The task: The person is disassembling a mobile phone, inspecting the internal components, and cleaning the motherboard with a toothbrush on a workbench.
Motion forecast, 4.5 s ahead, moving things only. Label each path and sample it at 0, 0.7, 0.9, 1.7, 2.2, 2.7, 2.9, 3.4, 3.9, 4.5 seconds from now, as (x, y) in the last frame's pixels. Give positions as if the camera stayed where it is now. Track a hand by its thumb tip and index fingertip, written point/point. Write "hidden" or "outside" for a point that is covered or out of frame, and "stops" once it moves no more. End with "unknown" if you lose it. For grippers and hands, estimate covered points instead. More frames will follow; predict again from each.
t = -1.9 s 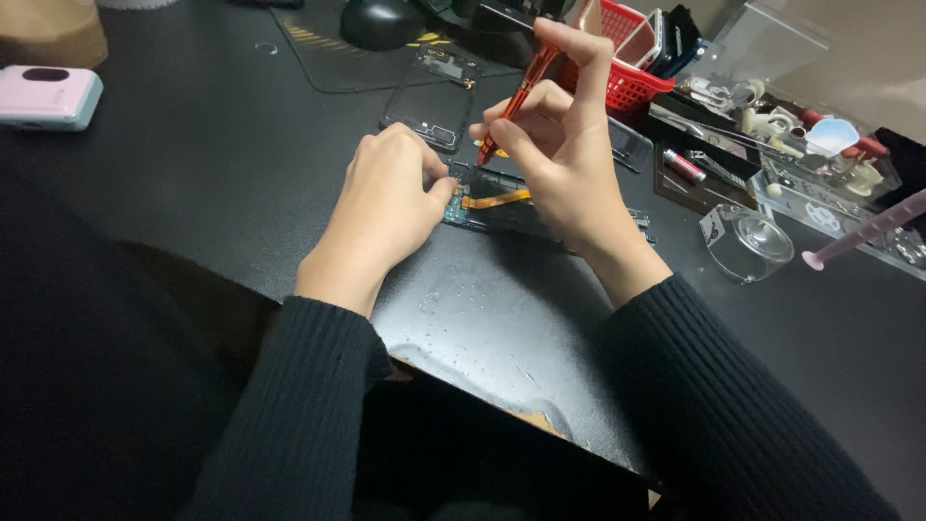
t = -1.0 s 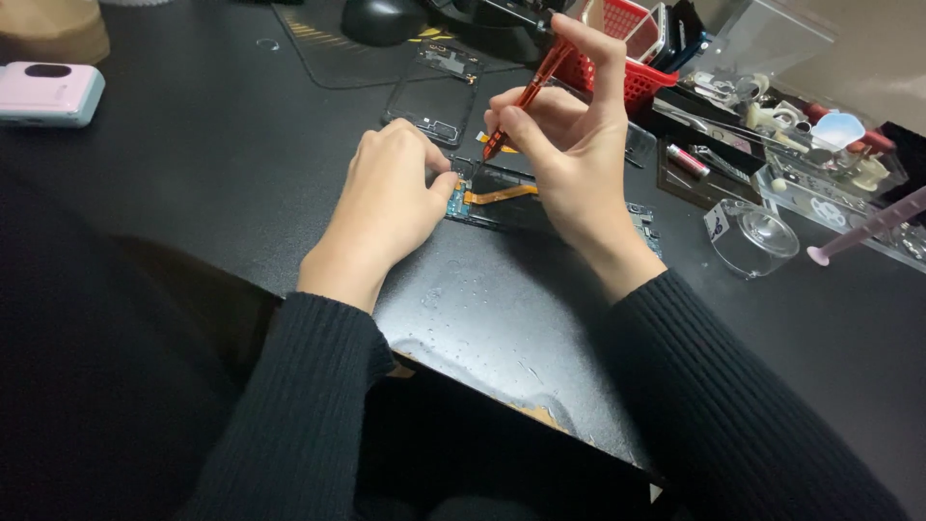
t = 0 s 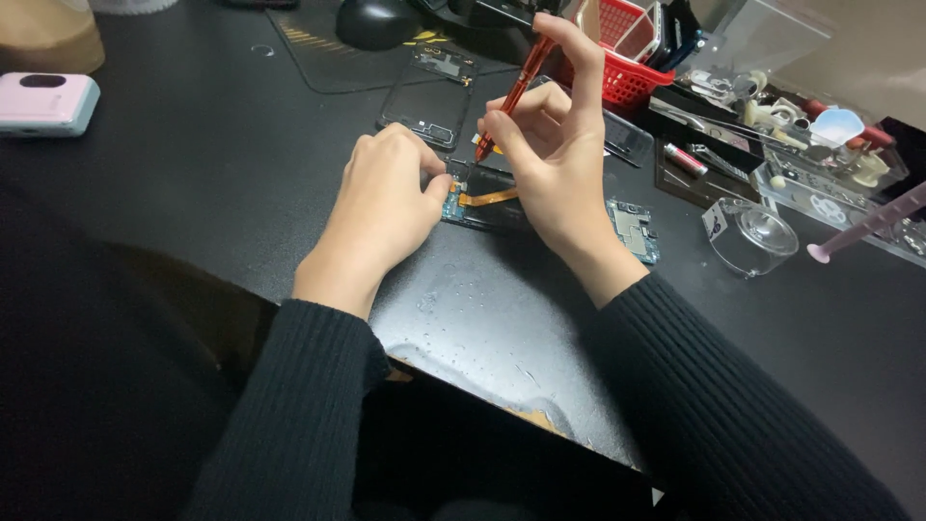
right hand: (486, 114)/(541, 25) (470, 123)/(546, 39) (483, 112)/(556, 39) (494, 115)/(547, 27) (488, 109)/(558, 40) (503, 122)/(547, 39) (507, 131)/(547, 43) (495, 109)/(549, 40) (513, 119)/(547, 40) (487, 118)/(539, 32)

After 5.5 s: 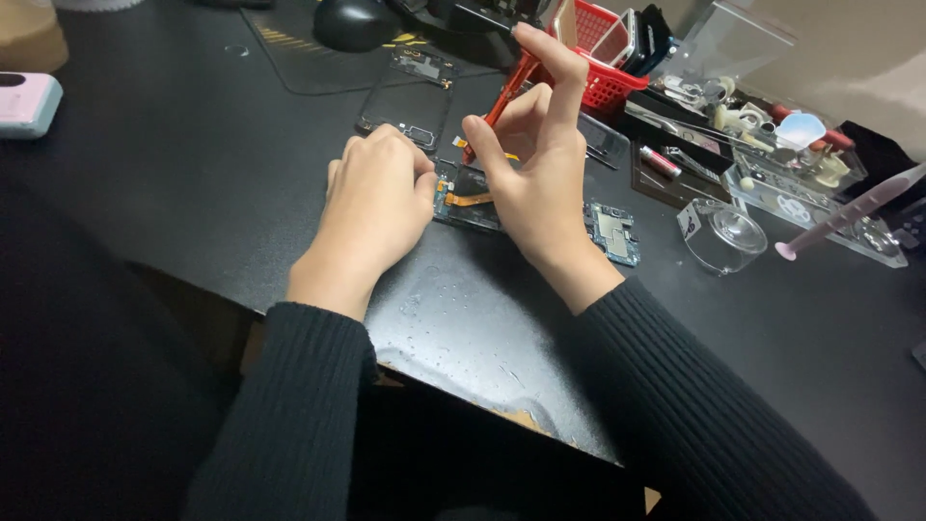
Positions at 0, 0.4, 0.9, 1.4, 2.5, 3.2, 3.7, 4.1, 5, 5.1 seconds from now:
red precision screwdriver: (501, 104) (496, 101) (501, 103) (513, 107) (530, 120) stops
opened phone chassis with orange ribbon cable: (506, 203) (506, 203) (507, 204) (515, 207) (525, 214) stops
left hand: (425, 177)/(429, 184) (427, 176)/(430, 185) (428, 176)/(429, 185) (459, 186)/(441, 176) (472, 203)/(454, 199) (471, 203)/(456, 197) (472, 204)/(456, 191) stops
right hand: (471, 122)/(525, 37) (471, 123)/(520, 30) (460, 127)/(527, 39) (486, 127)/(544, 33) (507, 136)/(559, 48) (499, 127)/(560, 46) (518, 141)/(561, 43) (492, 132)/(556, 50) (496, 127)/(560, 49) (498, 126)/(559, 43)

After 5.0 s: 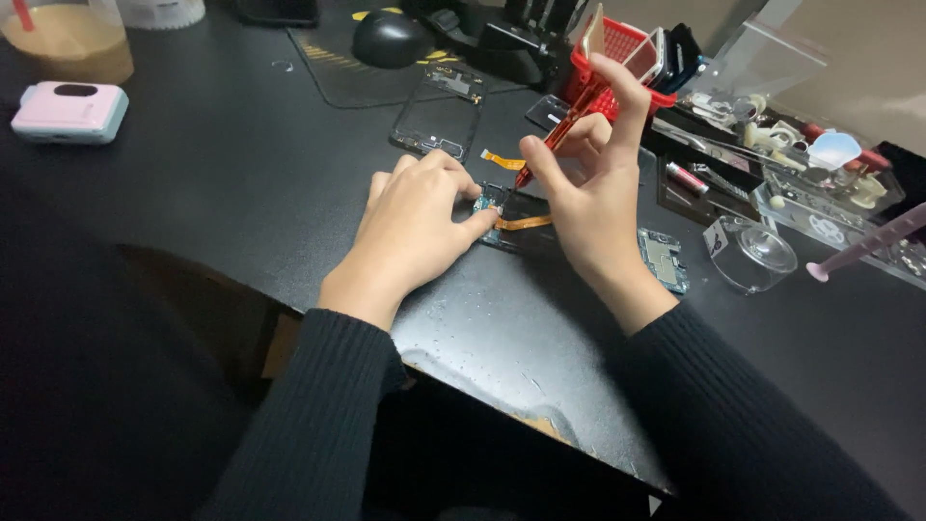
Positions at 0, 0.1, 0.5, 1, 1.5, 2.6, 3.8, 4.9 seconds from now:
red precision screwdriver: (560, 132) (560, 130) (563, 127) (569, 133) (524, 200) (522, 188) (505, 198) (516, 191)
left hand: (498, 213)/(478, 200) (497, 214)/(477, 200) (498, 213)/(479, 198) (495, 212)/(484, 184) (482, 220)/(480, 192) (493, 212)/(488, 182) (471, 218)/(483, 198) (485, 205)/(491, 188)
right hand: (525, 141)/(590, 68) (526, 140)/(589, 62) (544, 140)/(595, 58) (537, 162)/(524, 144) (518, 211)/(507, 200) (525, 199)/(519, 183) (509, 206)/(509, 203) (517, 194)/(517, 188)

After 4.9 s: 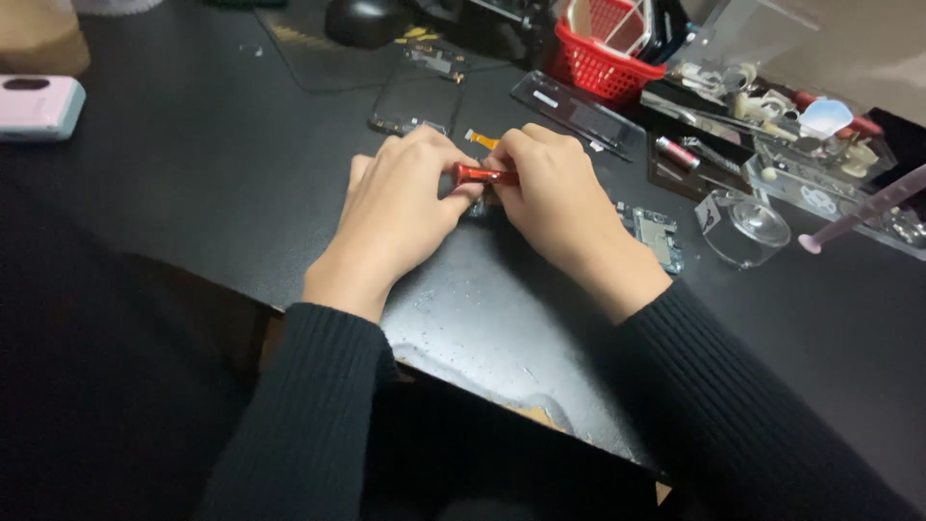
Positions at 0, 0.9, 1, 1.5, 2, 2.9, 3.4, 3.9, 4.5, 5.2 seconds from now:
red precision screwdriver: (503, 177) (589, 122) (602, 122) (619, 120) (619, 124) (605, 139) (637, 123) (649, 162) (579, 126) (499, 131)
small phone component with orange connector: hidden (523, 120) (540, 115) (565, 121) (571, 125) (565, 130) (594, 123) (605, 176) stops
left hand: (471, 193)/(477, 175) (484, 133)/(493, 127) (461, 132)/(471, 127) (447, 163)/(454, 154) (439, 157)/(450, 154) (422, 128)/(433, 121) (458, 164)/(468, 162) (458, 166)/(469, 164) (457, 168)/(469, 178) (462, 176)/(465, 171)
right hand: (504, 179)/(505, 173) (532, 111)/(529, 141) (549, 106)/(543, 127) (567, 117)/(573, 133) (574, 124)/(585, 135) (567, 130)/(562, 140) (598, 121)/(596, 135) (616, 171)/(623, 167) (542, 128)/(541, 143) (473, 140)/(479, 130)

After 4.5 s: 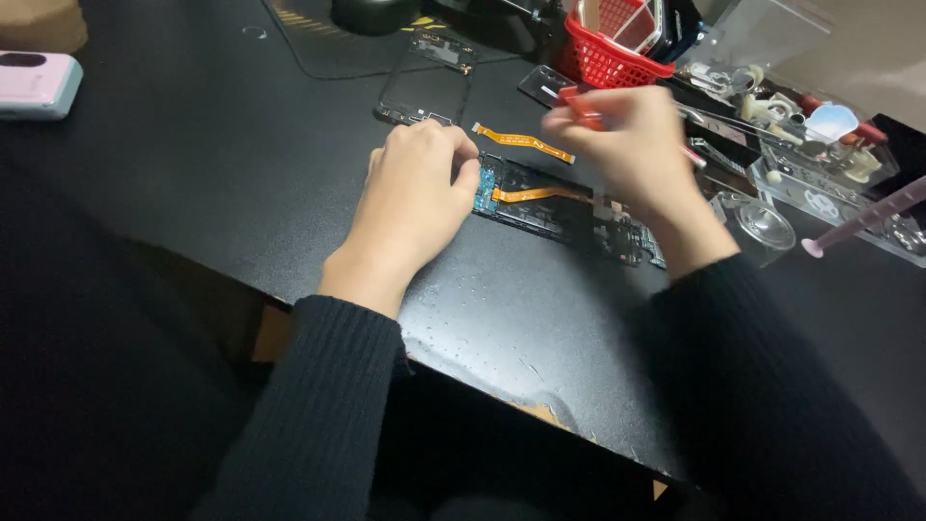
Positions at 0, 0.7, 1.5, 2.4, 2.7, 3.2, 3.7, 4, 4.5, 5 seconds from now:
red precision screwdriver: (590, 119) (507, 122) (819, 135) (861, 150) (900, 90) (810, 133) (725, 209) (704, 208) (701, 186) (619, 148)
phone motherboard with metal shield: (655, 246) (655, 246) (655, 246) (655, 246) (655, 246) (655, 246) (663, 238) (661, 233) (664, 206) hidden
left hand: (465, 158)/(476, 169) (470, 167)/(472, 162) (469, 166)/(473, 161) (471, 172)/(470, 158) (474, 173)/(476, 156) (526, 196)/(502, 162) (520, 215)/(501, 160) (522, 216)/(499, 162) (522, 217)/(500, 167) (504, 199)/(503, 158)
right hand: (552, 120)/(550, 135) (481, 130)/(487, 120) (760, 155)/(777, 180) (804, 167)/(814, 179) (835, 48)/(782, 68) (843, 73)/(733, 89) (676, 270)/(706, 209) (670, 268)/(685, 205) (668, 227)/(695, 189) (597, 135)/(565, 140)

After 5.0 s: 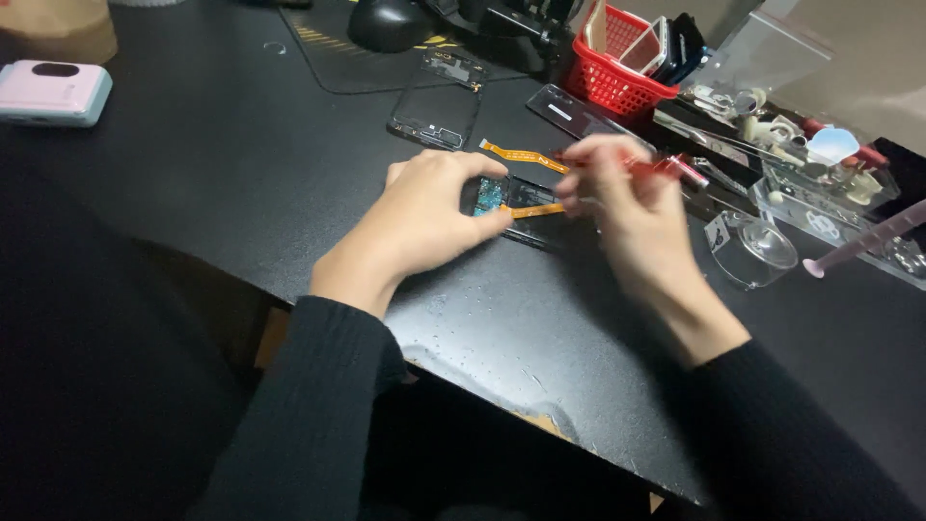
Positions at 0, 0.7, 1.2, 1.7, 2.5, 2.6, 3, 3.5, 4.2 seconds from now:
red precision screwdriver: (622, 166) (600, 152) (656, 115) (540, 195) (660, 128) (666, 131) (606, 152) (584, 160) (556, 140)
left hand: (508, 213)/(509, 173) (483, 200)/(496, 176) (475, 203)/(491, 186) (477, 203)/(492, 188) (498, 219)/(499, 157) (499, 225)/(494, 162) (499, 227)/(498, 163) stops
right hand: (600, 154)/(569, 158) (608, 132)/(561, 146) (623, 107)/(596, 142) (519, 216)/(524, 201) (658, 108)/(610, 108) (689, 109)/(611, 117) (604, 128)/(571, 157) (567, 139)/(549, 163) (528, 139)/(525, 162)

